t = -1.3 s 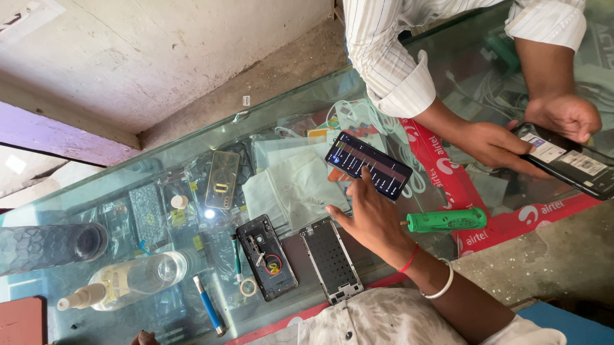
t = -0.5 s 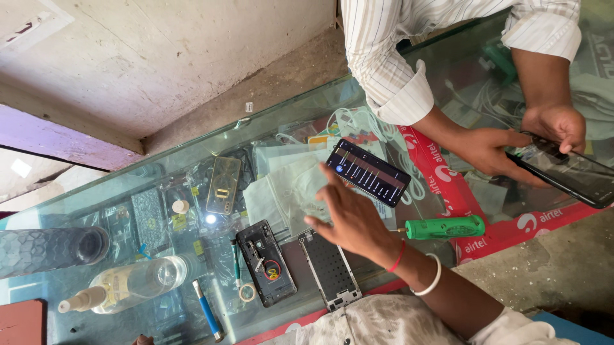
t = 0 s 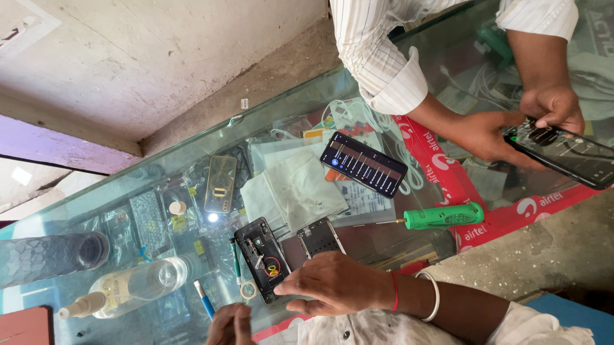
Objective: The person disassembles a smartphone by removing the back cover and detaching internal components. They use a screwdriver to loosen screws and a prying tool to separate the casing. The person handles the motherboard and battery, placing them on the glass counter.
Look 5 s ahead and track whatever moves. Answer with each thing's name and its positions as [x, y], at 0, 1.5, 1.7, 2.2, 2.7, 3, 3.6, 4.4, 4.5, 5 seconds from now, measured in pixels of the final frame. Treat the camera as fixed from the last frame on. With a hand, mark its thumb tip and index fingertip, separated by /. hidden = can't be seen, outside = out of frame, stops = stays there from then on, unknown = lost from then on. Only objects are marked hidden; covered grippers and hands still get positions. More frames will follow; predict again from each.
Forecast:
black smartphone with lit screen: [364, 165] [364, 165] [364, 165] [364, 165] [364, 165] [364, 165] [364, 165] [364, 165] [364, 165] [348, 163]
tiny black phone component: hidden [312, 293] [318, 295] [321, 284] [330, 293] [331, 295] [321, 294] [339, 287] [338, 287] [329, 291]
left hand: [253, 304]/[253, 303] [306, 295]/[315, 288] [313, 297]/[320, 291] [322, 295]/[318, 287] [329, 299]/[324, 297] [330, 297]/[326, 295] [320, 289]/[317, 291] [339, 292]/[333, 292] [340, 293]/[334, 292] [329, 293]/[323, 292]
right hand: [293, 313]/[283, 295] [318, 293]/[307, 283] [325, 297]/[313, 284] [333, 289]/[326, 274] [338, 296]/[334, 284] [345, 271]/[339, 268] [354, 251]/[344, 228] [346, 294]/[341, 284] [346, 294]/[342, 285] [349, 193]/[354, 153]

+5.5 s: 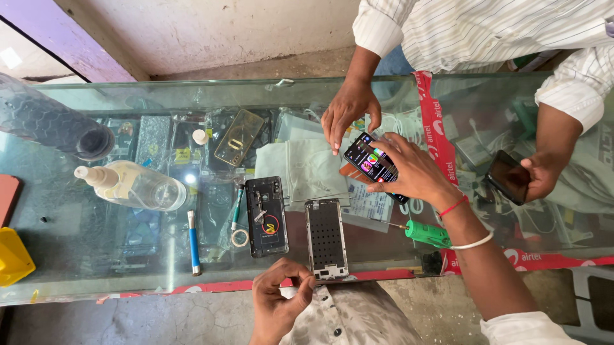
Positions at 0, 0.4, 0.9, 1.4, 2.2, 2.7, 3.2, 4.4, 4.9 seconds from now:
black smartphone with lit screen: [377, 167] [382, 170] [378, 171] [370, 172] [365, 164] stops
tiny black phone component: [315, 278] [315, 278] [309, 273] [182, 256] [174, 257] [175, 248] stops
left hand: [314, 281]/[308, 280] [314, 282]/[309, 280] [307, 277]/[303, 276] [179, 261]/[177, 261] [180, 247]/[180, 250] [178, 242]/[178, 245] [171, 255]/[172, 258] stops
right hand: [370, 189]/[376, 143] [411, 189]/[415, 154] [388, 212]/[401, 157] [352, 191]/[364, 143] [517, 142]/[455, 149] [434, 148]/[435, 117] [409, 196]/[396, 178] [401, 200]/[389, 178] [394, 193]/[385, 168]

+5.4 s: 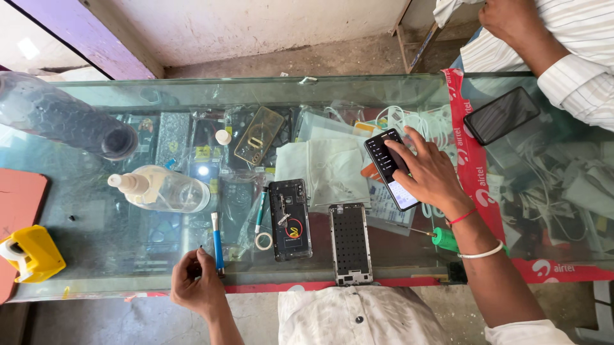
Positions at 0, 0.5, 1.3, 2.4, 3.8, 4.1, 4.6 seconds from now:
right hand: [397, 174]/[391, 143] [423, 149]/[418, 117] [429, 178]/[428, 162] [422, 168]/[417, 163] [426, 174]/[423, 167] [424, 166]/[422, 159] [423, 168]/[419, 161]

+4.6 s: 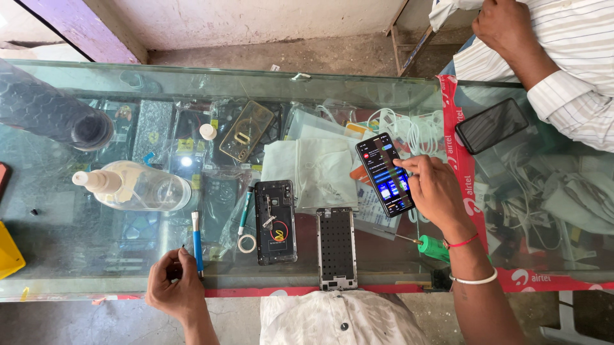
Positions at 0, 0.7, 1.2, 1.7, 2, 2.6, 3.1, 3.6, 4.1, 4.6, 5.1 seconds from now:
tiny black phone component: [183, 246] [184, 247] [192, 248] [311, 257] [319, 263] [336, 199] [321, 173] stops
left hand: [182, 251]/[181, 252] [182, 252]/[181, 254] [193, 252]/[191, 252] [306, 264]/[305, 264] [317, 269]/[315, 268] [316, 242]/[311, 237] [341, 211]/[308, 177] [342, 207]/[302, 177] [335, 206]/[305, 175] stops
right hand: [414, 172]/[411, 165] [416, 154]/[412, 146] [402, 196]/[401, 181] [322, 269]/[315, 250] [328, 272]/[325, 263] [336, 202]/[337, 198] [323, 174]/[328, 170] [324, 172]/[328, 168] [338, 184]/[319, 176] stops

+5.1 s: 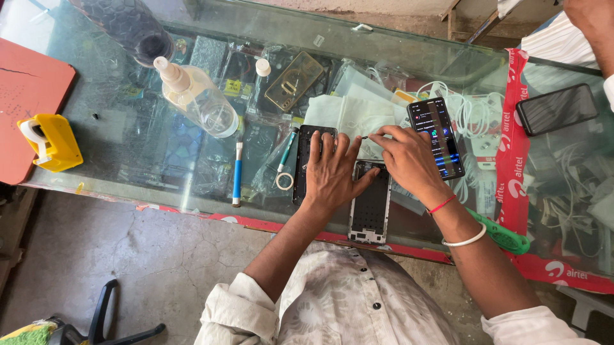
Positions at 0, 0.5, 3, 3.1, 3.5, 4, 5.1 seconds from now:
replacement phone display panel: hidden hidden [474, 88] [461, 122] [426, 218] [402, 237] [395, 233]
tiny black phone component: [365, 137] hidden hidden hidden hidden hidden [378, 140]
left hand: [377, 169]/[356, 131] [375, 225]/[363, 226] unknown
right hand: [388, 150]/[371, 136] [457, 225]/[463, 217] [467, 104]/[486, 94] [461, 135]/[477, 121] [431, 235]/[445, 213] [412, 251]/[409, 237] [423, 211]/[417, 193]

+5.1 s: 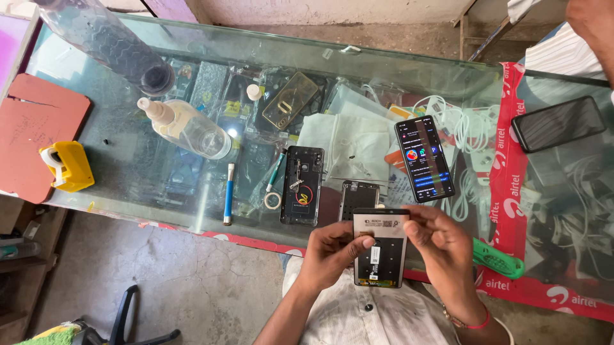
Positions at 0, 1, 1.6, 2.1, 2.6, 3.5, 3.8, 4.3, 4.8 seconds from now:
phone mid-frame with perforated black plate: [360, 197] [360, 197] [360, 197] [360, 197] [360, 197] [353, 216] [363, 217] [358, 226] [336, 233]
replacement phone display panel: [380, 248] [358, 203] [361, 207] [362, 215] [370, 220] [430, 204] [437, 210] [425, 204] [396, 230]
left hand: [366, 240]/[371, 231] [338, 193]/[343, 185] [343, 197]/[347, 190] [347, 206]/[351, 200] [352, 212]/[357, 208] [380, 237]/[337, 194] [382, 235]/[337, 185] [356, 215]/[347, 192] [352, 224]/[337, 200]
right hand: [407, 227]/[403, 208] [388, 254]/[387, 218] [383, 250]/[383, 224] [387, 241]/[375, 226] [408, 224]/[365, 220] [459, 223]/[430, 199] [468, 231]/[437, 204] [444, 246]/[436, 211] [394, 266]/[434, 226]

